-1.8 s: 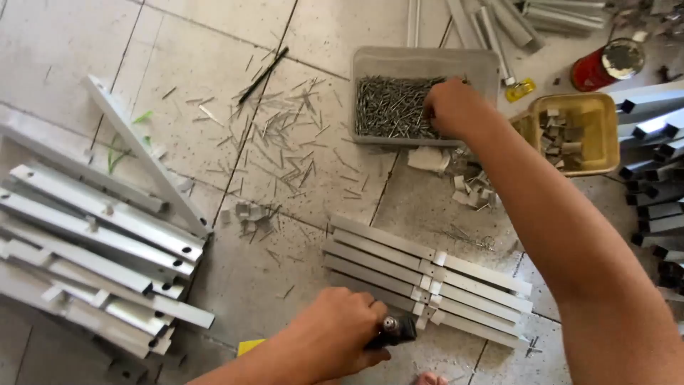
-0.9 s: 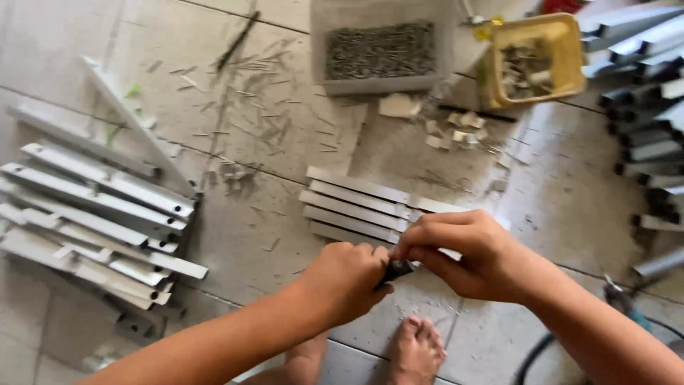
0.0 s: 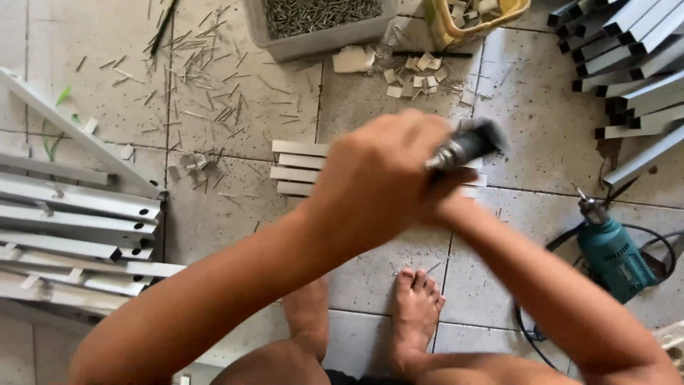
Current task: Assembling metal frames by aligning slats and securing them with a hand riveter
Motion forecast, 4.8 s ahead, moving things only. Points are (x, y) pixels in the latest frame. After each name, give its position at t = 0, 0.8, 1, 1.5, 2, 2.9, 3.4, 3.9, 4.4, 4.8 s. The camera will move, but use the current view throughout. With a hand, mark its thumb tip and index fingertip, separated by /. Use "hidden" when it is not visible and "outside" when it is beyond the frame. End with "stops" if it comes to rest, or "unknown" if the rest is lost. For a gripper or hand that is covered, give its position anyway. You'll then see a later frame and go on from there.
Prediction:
black hand riveter with yellow grips: (457, 155) (459, 268) (453, 259) (444, 274) (444, 268) (416, 256) stops
aluminium slat: (344, 183) (385, 211) (384, 217) (377, 222) (381, 219) (374, 220) (372, 219) (369, 205) stops
small metal angle bracket: (396, 214) (396, 214) (396, 214) (387, 218) (378, 223) (375, 227) (372, 230) (373, 220) stops
blind rivet: (431, 164) (417, 222) (410, 213) (401, 231) (402, 227) hidden hidden hidden hidden hidden
left hand: (469, 174)/(444, 134) (346, 216)/(358, 213) (345, 222)/(352, 222) (390, 231)/(391, 217) (375, 224)/(377, 224) (373, 229)/(369, 228) (373, 237)/(374, 224) (397, 217)/(419, 238) (387, 219)/(412, 236) (393, 219)/(413, 238)
right hand: (398, 263)/(386, 217) (451, 309)/(449, 306) (448, 303)/(446, 303) (443, 311)/(443, 313) (440, 307)/(443, 309) (432, 280)/(441, 300) (429, 271)/(444, 289) (424, 286)/(439, 287) (435, 295)/(452, 301) (442, 305)/(444, 305)

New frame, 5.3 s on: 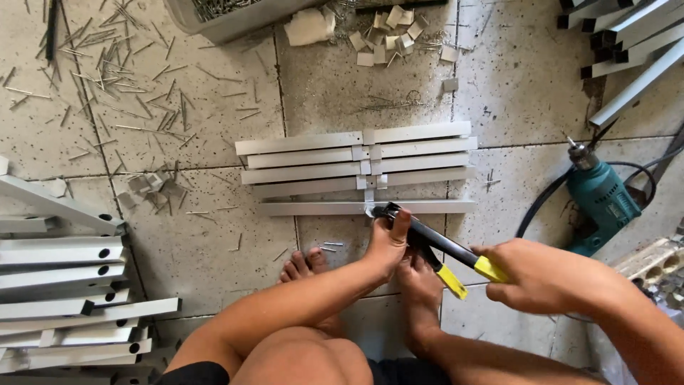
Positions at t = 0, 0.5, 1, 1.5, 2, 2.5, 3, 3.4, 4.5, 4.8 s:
black hand riveter with yellow grips: (430, 240) (421, 236) (419, 234) (421, 241) (420, 235) (358, 226) (319, 279) (352, 256) (403, 237) (456, 196)
blind rivet: hidden hidden hidden hidden hidden hidden hidden outside (346, 70) (363, 120)
left hand: (406, 210)/(407, 226) (401, 203)/(419, 217) (399, 203)/(416, 217) (396, 215)/(410, 224) (402, 222)/(410, 221) (368, 244)/(347, 220) (329, 296)/(306, 244) (356, 274)/(341, 242) (399, 264)/(389, 241) (531, 242)/(501, 179)
right hand: (489, 291)/(474, 255) (436, 273)/(448, 271) (434, 267)/(441, 260) (445, 287)/(450, 271) (442, 269)/(432, 233) (443, 176)/(419, 180) outside outside (433, 269)/(386, 219) (416, 301)/(373, 263)

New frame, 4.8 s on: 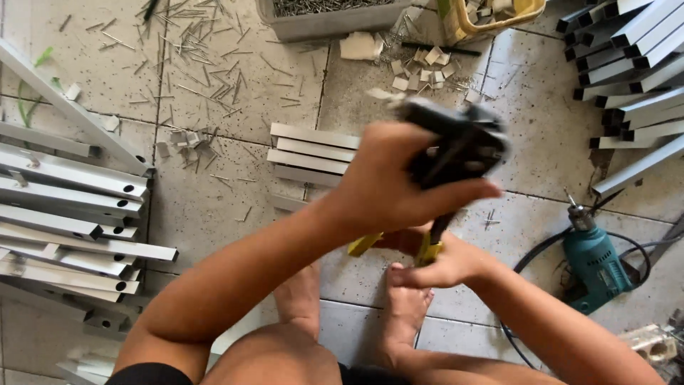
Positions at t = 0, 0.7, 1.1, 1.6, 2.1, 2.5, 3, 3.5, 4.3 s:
black hand riveter with yellow grips: (444, 176) (481, 206) (449, 237) (443, 236) (437, 240) (421, 241) (414, 241) (411, 233) (408, 234)
aluminium slat: (321, 179) (321, 179) (368, 190) (371, 199) (370, 196) (368, 198) (366, 199) stops
small metal angle bracket: hidden hidden hidden hidden (376, 215) (369, 205) (368, 204) stops
blind rivet: (383, 97) (432, 133) (408, 188) (402, 188) (394, 198) (377, 202) hidden hidden hidden
left hand: (490, 198)/(478, 157) (437, 196)/(431, 176) (344, 197)/(345, 196) (371, 213)/(374, 207) (374, 218)/(370, 216) (367, 207)/(365, 207) (367, 209)/(366, 204) (364, 212)/(363, 195) (374, 188)/(399, 210)
right hand: (391, 275)/(362, 238) (436, 271)/(433, 225) (441, 289)/(439, 261) (435, 286)/(434, 261) (435, 294)/(429, 278) (428, 284)/(431, 294) (429, 272)/(434, 285) (424, 254)/(440, 257) (435, 284)/(441, 267)

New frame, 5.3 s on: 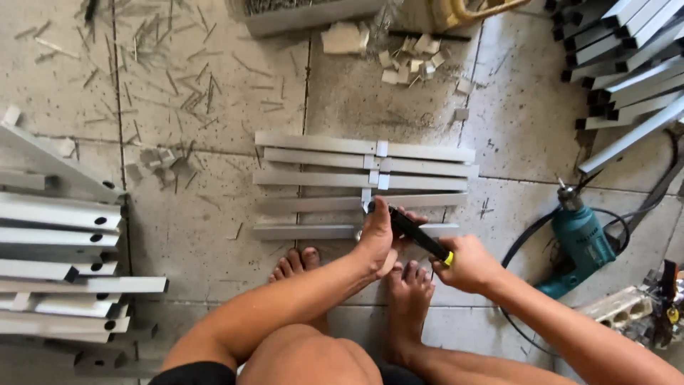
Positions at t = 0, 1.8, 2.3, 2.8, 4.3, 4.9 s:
black hand riveter with yellow grips: (414, 232) (315, 251) (380, 269) (419, 282) (465, 222) (475, 228)
aluminium slat: (361, 181) (361, 181) (361, 181) (361, 181) (357, 201) (381, 206)
blind rivet: hidden hidden hidden (451, 262) (418, 170) (432, 175)
left hand: (374, 197)/(401, 211) (327, 271)/(299, 242) (376, 289)/(363, 267) (406, 281)/(406, 272) (322, 254)/(338, 219) (377, 195)/(379, 194)

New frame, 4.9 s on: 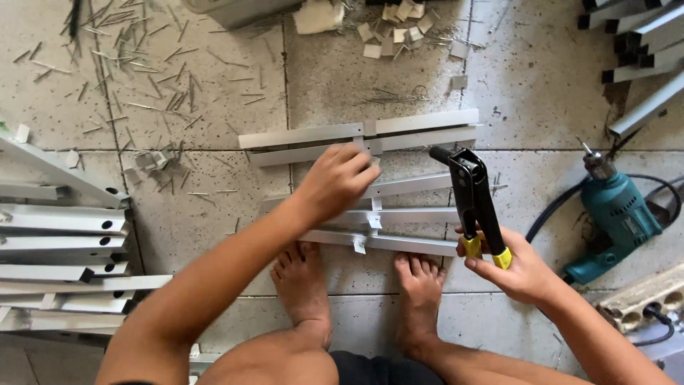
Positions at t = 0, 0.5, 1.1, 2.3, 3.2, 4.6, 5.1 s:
black hand riveter with yellow grips: (477, 203) (487, 208) (437, 226) (429, 217) (427, 217) (426, 219) (403, 183)
small metal angle bracket: hidden hidden (377, 196) hidden (382, 183) stops
blind rivet: (425, 149) (438, 153) (385, 190) hidden hidden hidden hidden
left hand: (369, 177)/(370, 175) (379, 167)/(391, 170) (374, 200)/(383, 172) (389, 226)/(380, 200) (390, 178)/(420, 195) (393, 186)/(420, 202) (396, 161)/(397, 155)
right hand: (464, 259)/(460, 242) (477, 264)/(474, 249) (448, 266)/(454, 266) (436, 258)/(455, 255) (451, 258)/(466, 248) (454, 269)/(460, 257) (419, 231)/(440, 224)

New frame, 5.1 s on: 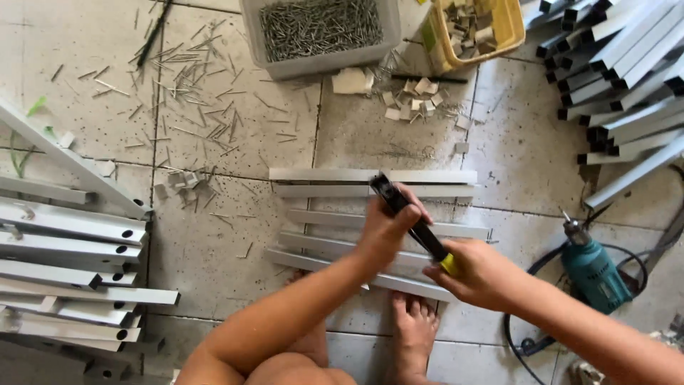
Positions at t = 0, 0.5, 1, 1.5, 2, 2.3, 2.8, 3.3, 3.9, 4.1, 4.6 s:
black hand riveter with yellow grips: (417, 227) (284, 184) (268, 242) (373, 279) (422, 283) (425, 280) (431, 201) (465, 227) (454, 231) (454, 237) (435, 240)
aluminium slat: (374, 190) (374, 190) (374, 190) (374, 190) (374, 190) (374, 190) (374, 190) (374, 190) (386, 201) stops
small metal angle bracket: (389, 192) (389, 192) (389, 192) (389, 192) (389, 192) (389, 192) hidden hidden hidden (383, 210) (385, 206)
blind rivet: hidden hidden hidden (359, 246) (453, 257) (450, 254) (359, 140) (422, 176) (409, 186) (409, 192) hidden
left hand: (417, 208)/(415, 203) (303, 189)/(277, 168) (291, 265)/(258, 243) (370, 303)/(355, 273) (415, 293)/(408, 275) (411, 299)/(407, 276) (474, 192)/(452, 182) (388, 192)/(388, 189) (393, 201)/(390, 204) (388, 212)/(396, 202) (379, 213)/(389, 192)
right hand: (425, 271)/(443, 267) (337, 60)/(358, 69) (301, 33)/(304, 28) (351, 234)/(350, 237) (448, 248)/(442, 246) (450, 240)/(445, 243) (406, 301)/(409, 245) (447, 274)/(450, 261) (449, 279)/(451, 270) (450, 283)/(453, 278) (447, 266)/(446, 281)

